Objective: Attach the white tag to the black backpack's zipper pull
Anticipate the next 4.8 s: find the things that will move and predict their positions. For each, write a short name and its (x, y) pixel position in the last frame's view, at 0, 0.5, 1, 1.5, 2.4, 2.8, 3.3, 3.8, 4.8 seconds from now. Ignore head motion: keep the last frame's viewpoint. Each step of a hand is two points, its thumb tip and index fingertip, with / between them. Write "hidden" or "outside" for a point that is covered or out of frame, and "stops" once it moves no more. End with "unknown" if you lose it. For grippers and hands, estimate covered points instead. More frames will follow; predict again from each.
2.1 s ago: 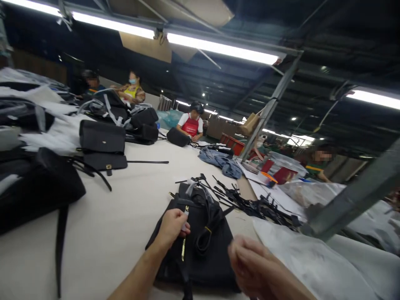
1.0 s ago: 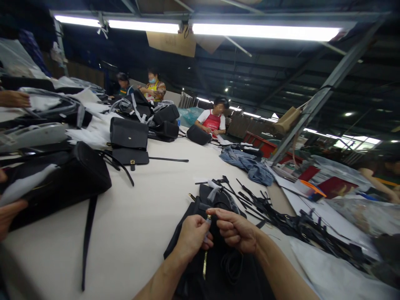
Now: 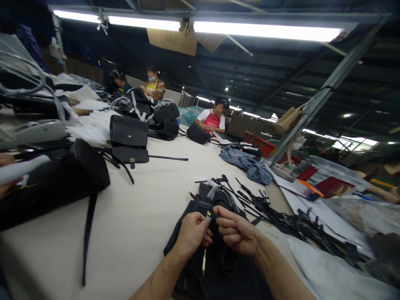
left hand: (209, 219)/(208, 225) (210, 219)/(208, 225) (210, 219)/(209, 225) (209, 220)/(209, 225) (212, 217)/(209, 225) (211, 218)/(208, 225) (211, 218)/(209, 219) (209, 219)/(203, 214) (208, 221)/(212, 219)
right hand: (217, 207)/(218, 213) (217, 214)/(215, 217) (212, 213)/(211, 215) (215, 215)/(216, 219) (211, 222)/(217, 224) (214, 219)/(217, 222) (228, 217)/(225, 219) (219, 222)/(208, 207) (221, 225)/(211, 215)

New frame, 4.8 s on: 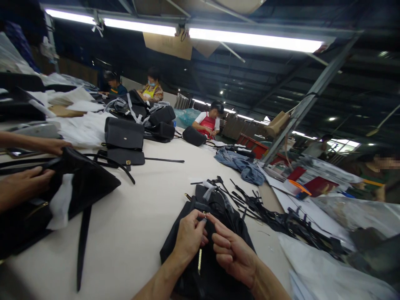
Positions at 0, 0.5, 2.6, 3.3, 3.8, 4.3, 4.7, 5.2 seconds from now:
white tag: (203, 222) (203, 221) (213, 228) (211, 238) (209, 240) (205, 238) (203, 235) (204, 238)
left hand: (204, 221)/(207, 219) (206, 220)/(208, 219) (196, 213)/(203, 224) (209, 220)/(205, 227) (206, 224)/(209, 229) (206, 227)/(206, 229) (202, 228)/(205, 226) (208, 228)/(204, 223)
right hand: (216, 224)/(207, 215) (218, 226)/(208, 217) (206, 217)/(217, 224) (206, 226)/(216, 232) (211, 219)/(215, 232) (208, 228)/(212, 234) (206, 227)/(211, 233) (206, 224)/(210, 237)

